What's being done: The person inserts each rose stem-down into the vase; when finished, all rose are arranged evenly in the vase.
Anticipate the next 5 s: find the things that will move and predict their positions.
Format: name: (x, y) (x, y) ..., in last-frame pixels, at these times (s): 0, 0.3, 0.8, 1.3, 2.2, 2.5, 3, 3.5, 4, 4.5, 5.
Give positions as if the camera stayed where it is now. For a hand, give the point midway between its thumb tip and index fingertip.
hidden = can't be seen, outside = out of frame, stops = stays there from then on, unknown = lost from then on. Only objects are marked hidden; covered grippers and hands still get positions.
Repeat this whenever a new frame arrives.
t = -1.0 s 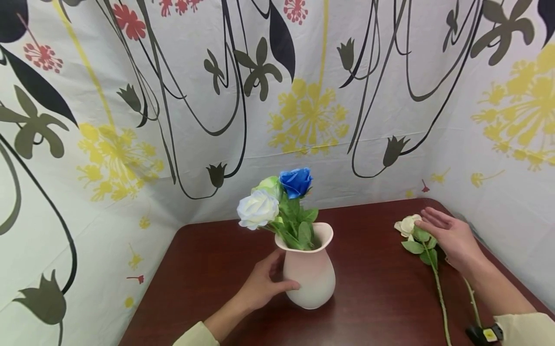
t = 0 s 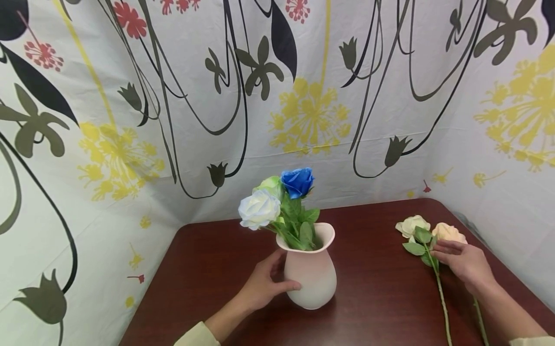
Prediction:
cream rose: (426, 246) (426, 246) (423, 247) (421, 248) (411, 240) (405, 233) (394, 223) (391, 204) (389, 187) (390, 165) (394, 148)
right hand: (440, 246) (439, 255) (436, 261) (433, 264) (431, 253) (424, 247) (406, 238) (402, 220) (397, 203) (390, 183) (384, 164)

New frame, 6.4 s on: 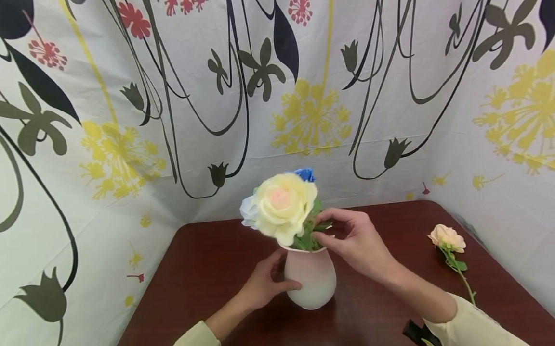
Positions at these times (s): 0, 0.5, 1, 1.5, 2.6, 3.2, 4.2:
cream rose: (299, 227) (277, 238) (273, 243) (278, 241) stops
right hand: (317, 232) (310, 247) (298, 250) (304, 251) (314, 242) (360, 212) (447, 219)

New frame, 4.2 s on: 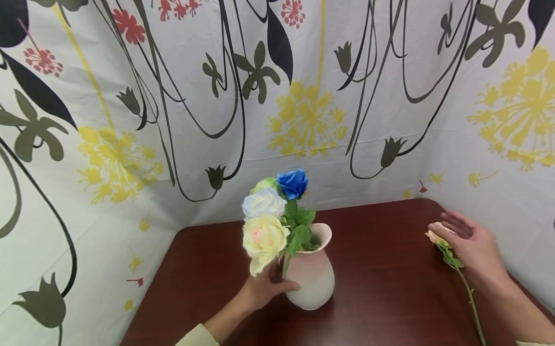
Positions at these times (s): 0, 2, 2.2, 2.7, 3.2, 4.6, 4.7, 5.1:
peach rose: (448, 254) (443, 237) (437, 229) (430, 211) (416, 194) (380, 162) (371, 166) (342, 186)
right hand: (443, 217) (458, 250) (449, 244) (438, 227) (422, 211) (374, 181) (366, 185) (339, 208)

